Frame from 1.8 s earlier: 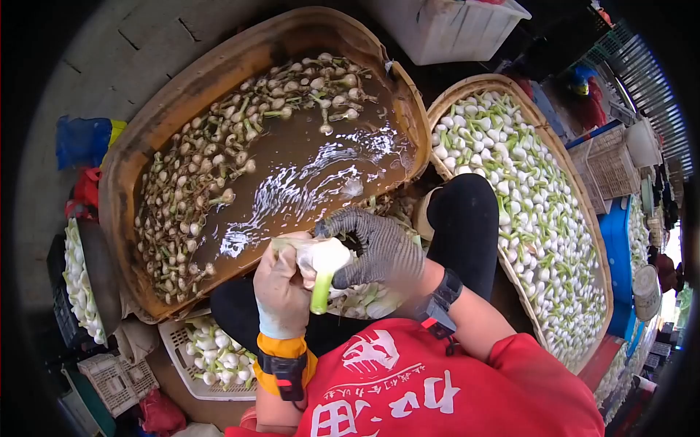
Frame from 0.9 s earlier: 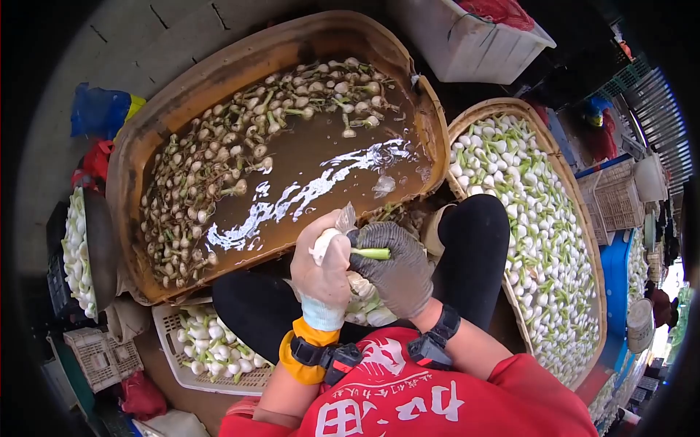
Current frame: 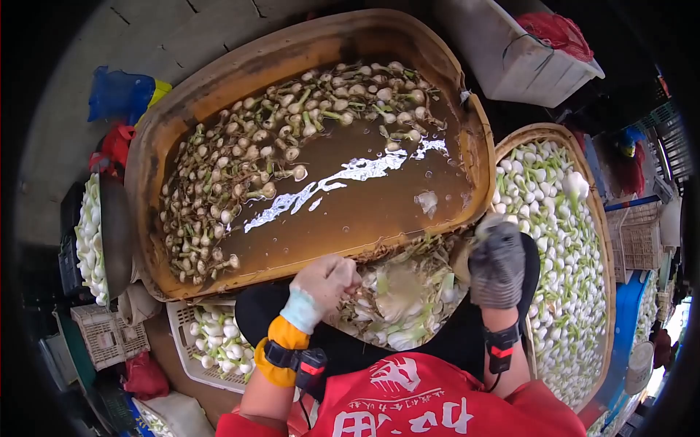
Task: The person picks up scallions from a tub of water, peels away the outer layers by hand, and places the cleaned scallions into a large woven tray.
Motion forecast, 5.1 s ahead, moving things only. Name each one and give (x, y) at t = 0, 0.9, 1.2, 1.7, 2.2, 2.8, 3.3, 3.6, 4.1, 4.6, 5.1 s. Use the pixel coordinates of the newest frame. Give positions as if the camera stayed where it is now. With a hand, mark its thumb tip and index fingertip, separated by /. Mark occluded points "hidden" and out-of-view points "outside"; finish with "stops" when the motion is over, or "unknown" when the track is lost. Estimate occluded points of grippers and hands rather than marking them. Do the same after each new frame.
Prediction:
scallion with white bulb: (267, 190) (335, 217) (375, 271) (395, 336) (389, 345) (570, 244) hidden hidden hidden hidden hidden
scallion with white bulb: (299, 173) (299, 173) (299, 173) (299, 173) (299, 173) (299, 173) (345, 161) (361, 176) (385, 274) (393, 340) (393, 352)
left hand: (348, 263)/(352, 280) (315, 190)/(347, 195) (347, 245)/(383, 250) (396, 341)/(414, 297) (380, 322)/(408, 323) (365, 279)/(367, 280) (341, 145)/(348, 154) (350, 158)/(367, 161) (353, 256)/(375, 248) (377, 324)/(407, 293) (380, 325)/(407, 326)
right hand: (493, 237)/(496, 234) (382, 243)/(377, 216) (388, 277)/(382, 246) (451, 227)/(453, 201) (413, 289)/(408, 274) (521, 260)/(543, 267) (400, 260)/(397, 254) (405, 240)/(406, 228) (397, 280)/(390, 256) (466, 218)/(469, 198) (422, 300)/(412, 284)

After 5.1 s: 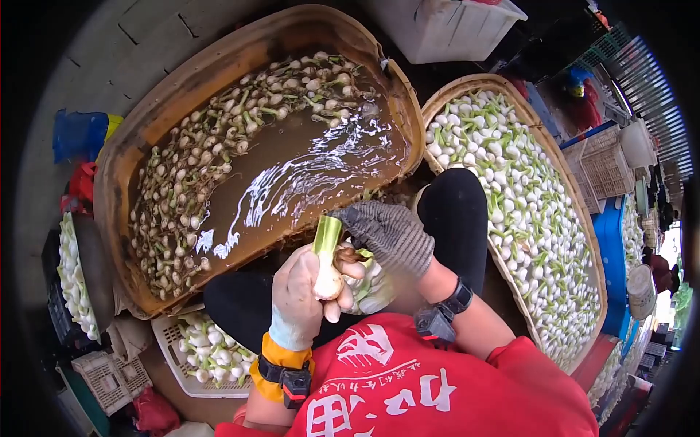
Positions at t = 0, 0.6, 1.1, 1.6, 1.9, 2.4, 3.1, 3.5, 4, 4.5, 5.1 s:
scallion with white bulb: (327, 277) (398, 146) hidden hidden hidden hidden hidden hidden hidden hidden hidden
scallion with white bulb: hidden hidden (194, 263) (254, 200) (294, 207) (314, 224) (304, 257) (323, 262) (339, 269) hidden hidden
left hand: (310, 253)/(343, 258) (286, 216)/(300, 215) (199, 256)/(197, 257) (253, 174)/(268, 193) (282, 177)/(302, 184) (294, 194)/(290, 176) (301, 249)/(319, 253) (304, 234)/(335, 249) (311, 245)/(325, 253) (331, 262)/(330, 248) (351, 111)/(362, 119)
right hand: (350, 229)/(340, 218) (426, 187)/(447, 174) (343, 215)/(342, 201) (303, 213)/(303, 200) (307, 201)/(302, 176) (324, 227)/(329, 200) (338, 226)/(328, 215) (314, 246)/(337, 224) (333, 249)/(322, 237) (459, 123)/(465, 115) (363, 163)/(367, 155)

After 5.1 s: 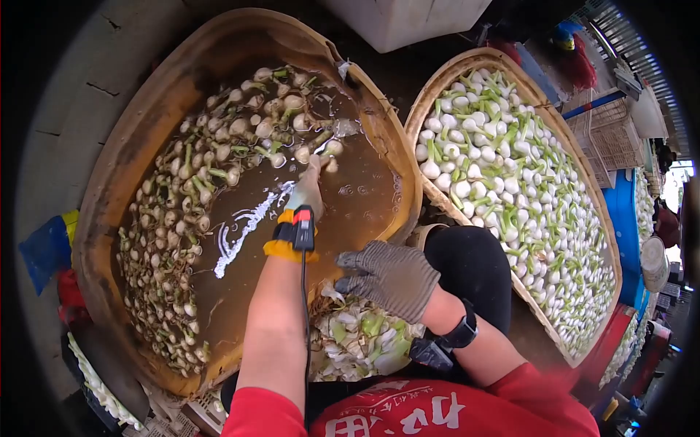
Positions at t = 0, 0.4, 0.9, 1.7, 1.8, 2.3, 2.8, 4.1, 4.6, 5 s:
scallion with white bulb: (326, 162) (320, 250) (325, 379) outside outside (335, 419) (350, 421) hidden hidden hidden
scallion with white bulb: hidden hidden hidden hidden hidden hidden hidden (278, 234) (310, 379) outside
left hand: (314, 157)/(332, 158) (292, 237)/(318, 231) (304, 361)/(310, 344) outside/(341, 421) outside/(341, 424) (337, 423)/(344, 409) (303, 408)/(318, 402) (261, 218)/(284, 210) (274, 364)/(304, 366) outside/(347, 410)
right hand: (345, 286)/(347, 259) (364, 266)/(360, 235) (338, 385)/(310, 364) (337, 383)/(330, 360) (346, 416)/(335, 398) (323, 420)/(338, 399) (340, 422)/(336, 399) (334, 287)/(335, 265) (316, 382)/(298, 364) (345, 367)/(333, 355)

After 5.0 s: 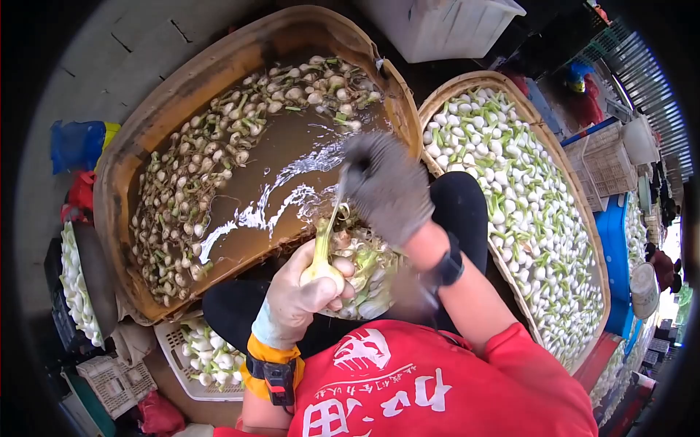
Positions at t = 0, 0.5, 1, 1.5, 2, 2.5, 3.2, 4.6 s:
scallion with white bulb: (322, 275) (326, 299) (308, 287) (512, 130) hidden hidden hidden hidden
scallion with white bulb: hidden hidden hidden hidden (374, 113) (355, 163) (293, 255) (316, 286)
left hand: (330, 265)/(340, 250) (303, 279)/(335, 283) (290, 255)/(299, 253) (336, 268)/(335, 244) (386, 118)/(381, 118) (365, 176)/(368, 154) (272, 244)/(299, 251) (273, 265)/(284, 259)
right hand: (355, 169)/(351, 150) (301, 269)/(330, 255) (313, 286)/(319, 270) (452, 143)/(473, 129) (394, 141)/(391, 140) (366, 168)/(377, 146) (310, 260)/(294, 233) (323, 280)/(327, 258)

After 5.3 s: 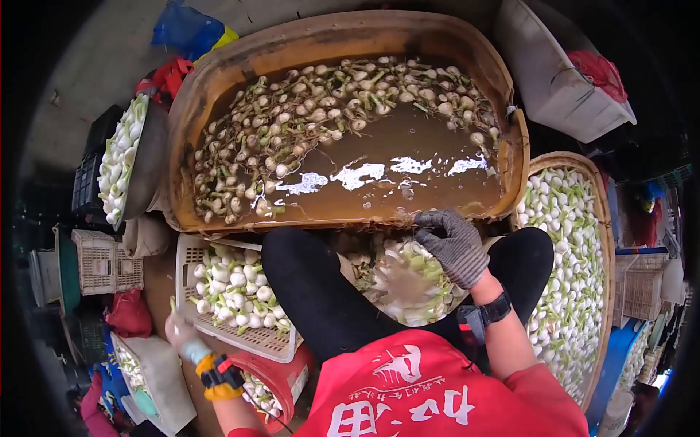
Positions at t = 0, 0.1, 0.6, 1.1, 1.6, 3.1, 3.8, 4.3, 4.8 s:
scallion with white bulb: (262, 208) (262, 208) (262, 208) (309, 190) (417, 217) (476, 243) hidden hidden hidden
scallion with white bulb: hidden hidden hidden hidden hidden hidden hidden (285, 194) (407, 192)
left hand: (178, 312)/(182, 314) (194, 369)/(191, 371) (252, 209)/(256, 198) (319, 172)/(324, 181) (390, 185)/(418, 209) (407, 265)/(407, 250) (198, 215)/(208, 226) (297, 189)/(290, 191) (404, 154)/(411, 185)
right hand: (420, 239)/(421, 220) (424, 236)/(426, 223) (417, 222)/(418, 207) (447, 221)/(449, 211) (439, 220)/(438, 197) (489, 252)/(496, 245) (447, 232)/(447, 228) (465, 218)/(465, 217) (426, 198)/(430, 182)

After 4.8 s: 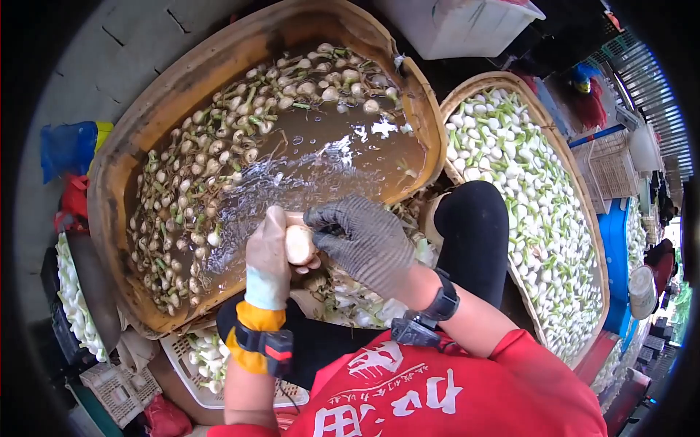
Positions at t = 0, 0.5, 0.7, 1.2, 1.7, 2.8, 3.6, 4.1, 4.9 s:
scallion with white bulb: (299, 244) (340, 279) (324, 297) (339, 330) (362, 324) hidden hidden hidden hidden
scallion with white bulb: hidden hidden hidden hidden hidden (263, 222) (337, 284) (362, 330) (368, 318)
left hand: (274, 206)/(305, 224) (314, 256)/(309, 233) (292, 272)/(310, 249) (343, 327)/(343, 287) (337, 295)/(342, 292) (261, 231)/(257, 221) (317, 261)/(342, 264) (345, 325)/(374, 301) (337, 294)/(350, 288)
right hand: (320, 241)/(317, 220) (347, 262)/(352, 242) (337, 300)/(342, 280) (386, 170)/(383, 156) (353, 306)/(360, 282) (351, 253)/(353, 239) (353, 284)/(349, 272) (377, 211)/(389, 200) (354, 306)/(364, 277)

